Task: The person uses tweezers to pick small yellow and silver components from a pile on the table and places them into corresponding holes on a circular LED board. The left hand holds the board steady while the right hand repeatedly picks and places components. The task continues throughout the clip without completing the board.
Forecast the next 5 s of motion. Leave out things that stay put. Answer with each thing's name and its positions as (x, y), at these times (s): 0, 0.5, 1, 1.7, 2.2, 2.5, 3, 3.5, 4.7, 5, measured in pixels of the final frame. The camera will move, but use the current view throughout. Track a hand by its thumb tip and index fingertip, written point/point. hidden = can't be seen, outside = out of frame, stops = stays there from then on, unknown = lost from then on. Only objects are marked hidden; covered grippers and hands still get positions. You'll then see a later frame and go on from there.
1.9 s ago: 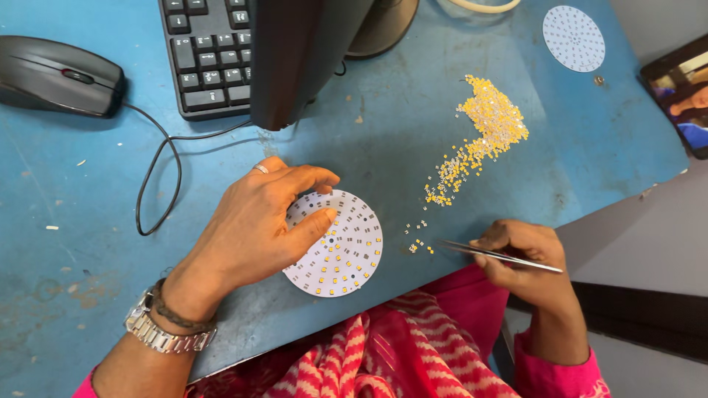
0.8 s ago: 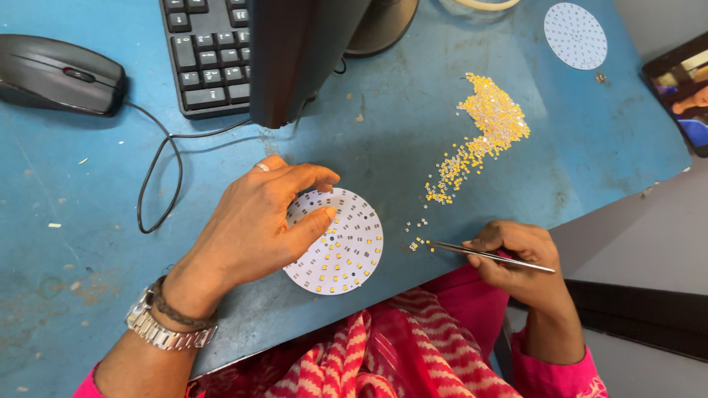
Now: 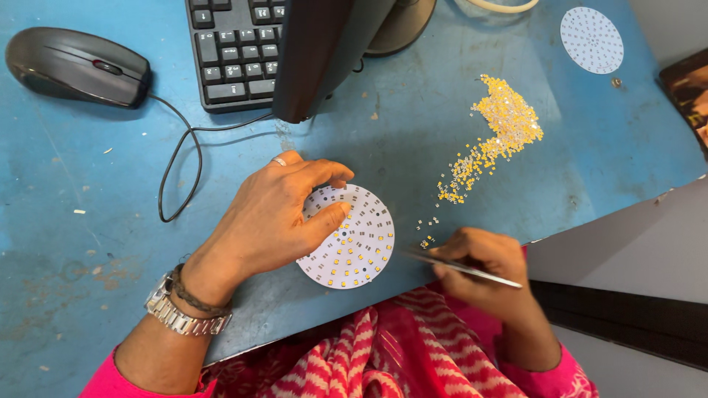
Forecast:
metal tweezers: (461, 268) (548, 243) (527, 263) (542, 244) (567, 237) (621, 253) (614, 251) (600, 247) (516, 249) (513, 253)
round white LED board with yellow chips: (344, 235) (430, 217) (386, 237) (477, 210) (475, 196) (448, 218) (447, 209) (451, 209) (440, 216) (438, 215)
left hand: (339, 210)/(342, 179) (430, 198)/(427, 170) (394, 211)/(391, 178) (477, 187)/(471, 158) (476, 166)/(470, 129) (443, 192)/(441, 157) (444, 183)/(440, 146) (447, 181)/(442, 147) (441, 182)/(435, 149) (438, 182)/(433, 151)
right hand: (435, 266)/(449, 260) (526, 236)/(541, 238) (501, 255)/(515, 256) (515, 239)/(534, 231) (549, 233)/(563, 226) (594, 245)/(610, 248) (587, 249)/(603, 244) (573, 246)/(597, 243) (492, 247)/(504, 239) (486, 250)/(502, 241)

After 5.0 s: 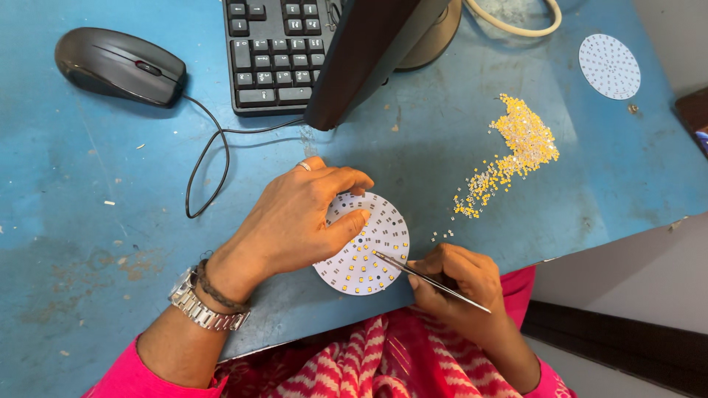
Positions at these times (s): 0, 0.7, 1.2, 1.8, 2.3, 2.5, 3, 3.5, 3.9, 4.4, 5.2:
metal tweezers: (433, 282) (426, 287) (442, 284) (434, 286) (449, 284) (447, 286) (446, 285) (508, 288) (445, 325) (505, 303) (488, 293)
round white LED board with yellow chips: (361, 243) (360, 245) (359, 246) (357, 243) (358, 242) (354, 241) (356, 238) (360, 247) (344, 257) (346, 259) (357, 249)
left hand: (361, 215)/(365, 188) (362, 218)/(366, 191) (360, 220)/(364, 194) (358, 217)/(362, 190) (357, 217)/(361, 190) (355, 215)/(359, 188) (357, 213)/(361, 186) (364, 219)/(368, 184) (328, 182)/(311, 160) (354, 203)/(344, 181) (365, 199)/(353, 173)
right hand: (411, 277)/(424, 271) (404, 279)/(419, 274) (419, 279)/(432, 275) (414, 283)/(429, 274) (428, 280)/(441, 274) (428, 283)/(439, 275) (428, 282)/(441, 276) (510, 287)/(498, 295) (452, 326)/(440, 328) (482, 291)/(495, 292) (469, 283)/(483, 279)

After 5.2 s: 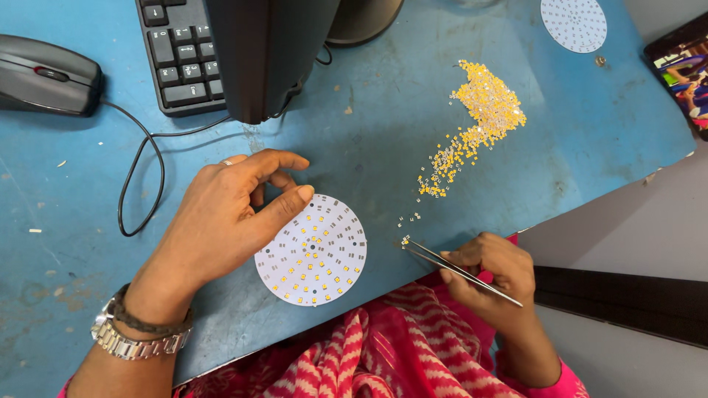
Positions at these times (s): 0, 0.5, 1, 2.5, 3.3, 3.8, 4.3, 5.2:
metal tweezers: (464, 274) (478, 268) (473, 272) (472, 297) (513, 163) (466, 215) (424, 244) (376, 278)
round white LED board with yellow chips: (311, 250) (310, 251) (307, 254) (287, 261) (282, 266) (286, 246) (288, 230) (280, 234)
left hand: (310, 194)/(298, 165) (310, 195)/(298, 167) (309, 199)/(296, 170) (287, 205)/(281, 173) (288, 209)/(280, 170) (285, 195)/(282, 163) (288, 184)/(282, 157) (283, 186)/(278, 161)
right hand: (443, 265)/(457, 261) (456, 257)/(471, 257) (451, 262)/(470, 262) (469, 304)/(457, 292) (492, 150)/(486, 159) (452, 212)/(453, 214) (401, 236)/(412, 233) (356, 271)/(369, 264)

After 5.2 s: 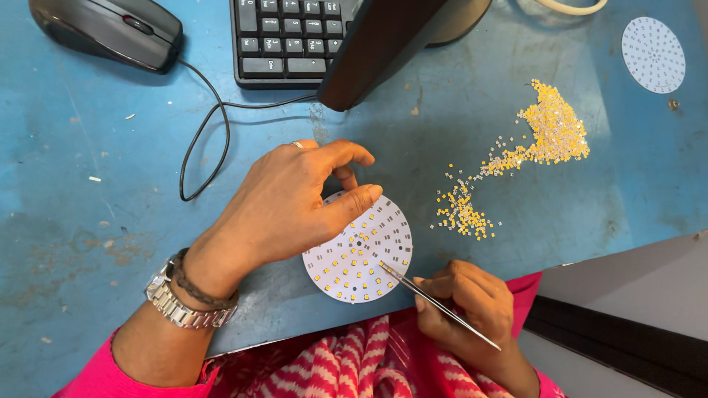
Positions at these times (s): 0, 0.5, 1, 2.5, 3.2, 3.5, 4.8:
metal tweezers: (440, 306) (489, 274) (484, 271) (450, 294) (490, 279) stops
right hand: (418, 295)/(435, 291) (461, 258)/(471, 256) (469, 249)/(480, 249) (426, 284)/(439, 279) (463, 264)/(476, 264) (473, 268)/(485, 263) (471, 272)/(484, 264)

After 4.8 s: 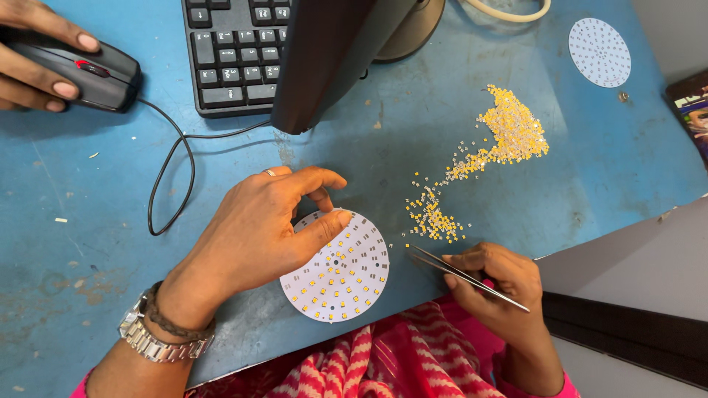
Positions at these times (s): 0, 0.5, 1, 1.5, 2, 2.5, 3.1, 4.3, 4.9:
metal tweezers: (469, 279) (425, 297) (407, 295) (445, 286) (474, 273) (471, 270) (432, 290) (442, 276) (478, 381)
round white LED board with yellow chips: (334, 265) (331, 268) (329, 269) (327, 268) (335, 269) (337, 266) (336, 273) (334, 285) (332, 342)
left hand: (344, 222)/(339, 190) (343, 224)/(336, 190) (343, 223)/(335, 188) (340, 225)/(333, 191) (346, 229)/(342, 195) (349, 227)/(345, 194) (351, 234)/(346, 195) (347, 250)/(347, 206) (283, 265)/(290, 234)
right hand: (447, 274)/(457, 265) (402, 293)/(412, 285) (384, 292)/(396, 283) (420, 276)/(428, 272) (452, 259)/(460, 256) (449, 256)/(457, 251) (412, 291)/(417, 280) (426, 284)/(426, 269) (483, 382)/(464, 372)

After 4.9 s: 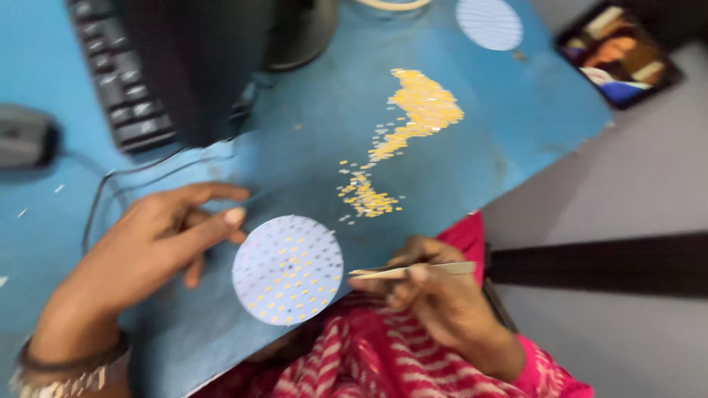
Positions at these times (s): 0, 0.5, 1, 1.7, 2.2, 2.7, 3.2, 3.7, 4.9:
metal tweezers: (414, 271) (373, 273) (441, 181) (395, 249) (389, 233) (388, 235) (342, 277) (369, 242) (376, 234)
round white LED board with yellow chips: (288, 270) (259, 254) (279, 230) (263, 236) (258, 228) (256, 231) (251, 234) stops
left hand: (233, 219)/(240, 201) (229, 204)/(237, 183) (260, 172)/(256, 164) (239, 183)/(242, 174) (237, 180)/(241, 167) (238, 184)/(239, 169) stops
right hand: (416, 268)/(403, 269) (375, 269)/(369, 268) (422, 181)/(419, 173) (377, 245)/(386, 239) (371, 225)/(382, 222) (367, 226)/(379, 226) (324, 266)/(331, 261) (349, 233)/(360, 233) (357, 228)/(366, 225)

